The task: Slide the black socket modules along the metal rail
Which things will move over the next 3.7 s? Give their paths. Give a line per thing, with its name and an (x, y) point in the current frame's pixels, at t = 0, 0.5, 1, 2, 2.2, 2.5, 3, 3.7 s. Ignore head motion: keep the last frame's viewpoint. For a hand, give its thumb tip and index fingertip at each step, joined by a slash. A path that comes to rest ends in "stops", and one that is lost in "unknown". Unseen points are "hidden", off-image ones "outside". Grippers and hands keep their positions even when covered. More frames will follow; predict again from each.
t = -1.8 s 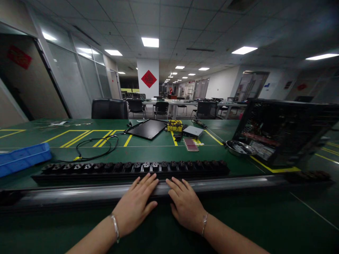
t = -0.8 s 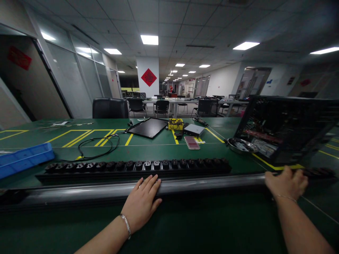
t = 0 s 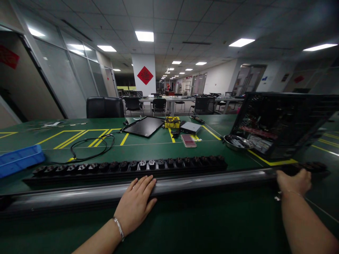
black socket module: (290, 170) (291, 170) (274, 171) (234, 173) (216, 178) (182, 182) (158, 184) (150, 185)
left hand: (154, 199)/(157, 181) (154, 198)/(157, 181) (155, 198)/(157, 181) (153, 198)/(157, 180) (153, 198)/(156, 179) (153, 199)/(157, 179) (153, 202)/(163, 187) (152, 197)/(153, 190)

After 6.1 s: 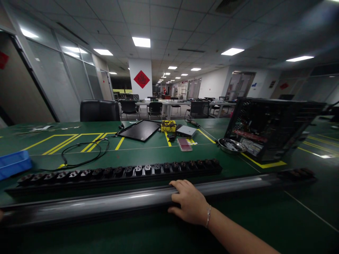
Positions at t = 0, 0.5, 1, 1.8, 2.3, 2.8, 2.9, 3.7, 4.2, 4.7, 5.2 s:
black socket module: (289, 174) (289, 174) (289, 174) (287, 176) (286, 176) (284, 177) (285, 178) (266, 179) (253, 180) (237, 181) (229, 182)

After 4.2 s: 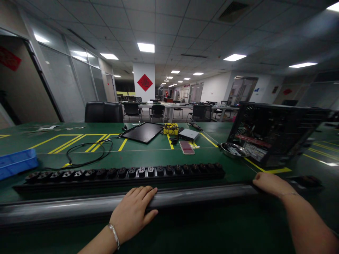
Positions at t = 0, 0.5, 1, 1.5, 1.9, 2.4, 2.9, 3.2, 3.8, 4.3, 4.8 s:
black socket module: (257, 185) (241, 186) (233, 186) (222, 188) (213, 189) (205, 190) (196, 191) (191, 191) (187, 195) (180, 196) (175, 197)
left hand: (155, 211)/(158, 190) (155, 209)/(158, 190) (154, 207)/(162, 191) (153, 206)/(163, 193) (154, 207)/(162, 192) (153, 207)/(162, 192) (157, 216)/(171, 201) (156, 219)/(172, 203) stops
right hand: (256, 181)/(255, 184) (240, 182)/(241, 185) (233, 182)/(232, 185) (221, 184)/(221, 186) (211, 184)/(210, 187) (203, 185)/(203, 189) (195, 186)/(195, 190) (188, 186)/(189, 190) (189, 195)/(189, 195) (187, 201)/(183, 195) (184, 208)/(176, 196)

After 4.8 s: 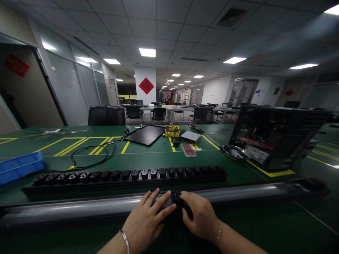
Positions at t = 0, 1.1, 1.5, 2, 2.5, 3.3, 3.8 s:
black socket module: (178, 199) (173, 200) (168, 200) (162, 200) (153, 200) (134, 201) (125, 203)
left hand: (158, 221)/(177, 207) (157, 217)/(175, 205) (156, 218)/(169, 207) (156, 216)/(169, 203) (161, 214)/(163, 203) (145, 218)/(143, 204) (141, 218)/(138, 203)
right hand: (187, 211)/(179, 198) (182, 214)/(173, 191) stops

